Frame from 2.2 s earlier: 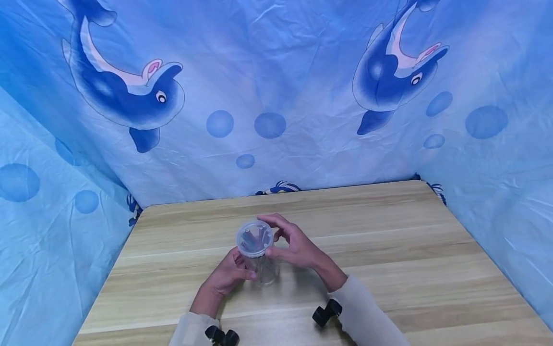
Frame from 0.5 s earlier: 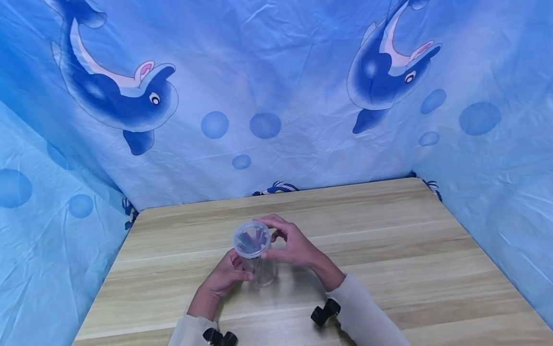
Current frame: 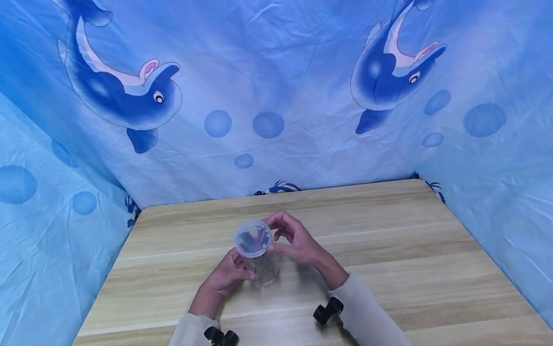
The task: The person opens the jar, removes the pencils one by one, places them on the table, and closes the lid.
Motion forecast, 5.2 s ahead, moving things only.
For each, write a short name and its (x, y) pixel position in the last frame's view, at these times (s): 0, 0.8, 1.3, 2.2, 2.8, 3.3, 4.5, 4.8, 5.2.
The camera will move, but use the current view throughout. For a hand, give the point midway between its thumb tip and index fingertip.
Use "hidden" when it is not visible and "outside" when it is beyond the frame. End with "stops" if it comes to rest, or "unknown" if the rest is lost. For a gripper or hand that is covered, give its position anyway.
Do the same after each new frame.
round translucent jar lid: (253, 238) (253, 238) (253, 238) (253, 238) (253, 238) (254, 234) (278, 225) (287, 228) (296, 230)
right hand: (262, 236) (255, 239) (252, 238) (256, 235) (250, 240) (252, 236) (277, 227) (287, 229) (297, 232)

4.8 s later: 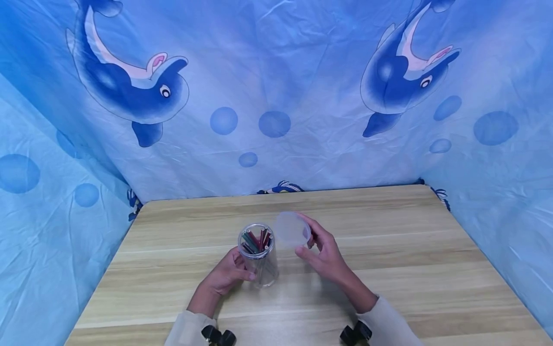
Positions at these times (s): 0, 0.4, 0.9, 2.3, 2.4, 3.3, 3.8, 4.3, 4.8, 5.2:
clear plastic pencil jar: (260, 259) (261, 259) (261, 258) (261, 246) stops
round translucent jar lid: (291, 230) (299, 232) (296, 267) (271, 292) stops
left hand: (254, 260) (254, 260) (254, 260) (255, 248) stops
right hand: (291, 230) (300, 234) (296, 268) (271, 295) (271, 294) (273, 292) (279, 272) (277, 230) (252, 236) (254, 242)

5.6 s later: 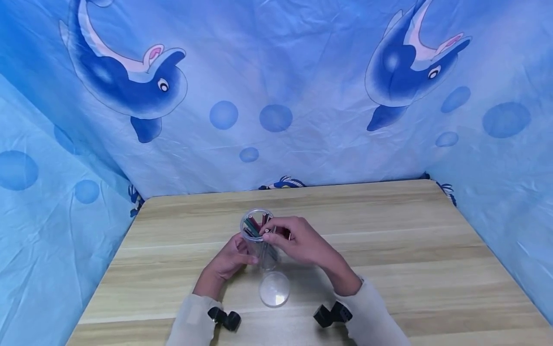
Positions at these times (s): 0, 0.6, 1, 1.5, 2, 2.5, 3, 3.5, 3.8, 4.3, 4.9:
dark blue striped pencil: hidden hidden (268, 231) (271, 233) (272, 230) (276, 224) (289, 216) (303, 213) (318, 216) (307, 224) (300, 254)
right hand: (257, 238) (259, 235) (259, 230) (260, 224) (275, 204) (286, 199) (306, 193) (329, 192) (341, 192) (311, 187) (290, 213)

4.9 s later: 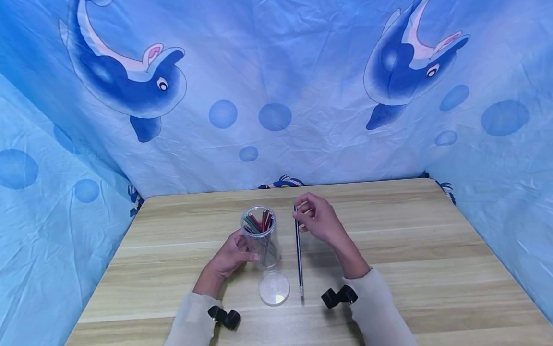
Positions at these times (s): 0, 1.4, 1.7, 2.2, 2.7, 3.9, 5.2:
dark blue striped pencil: (299, 252) (296, 266) (294, 270) stops
right hand: (289, 211) (286, 232) (285, 235) (284, 236) (284, 235) (268, 217) (255, 224)

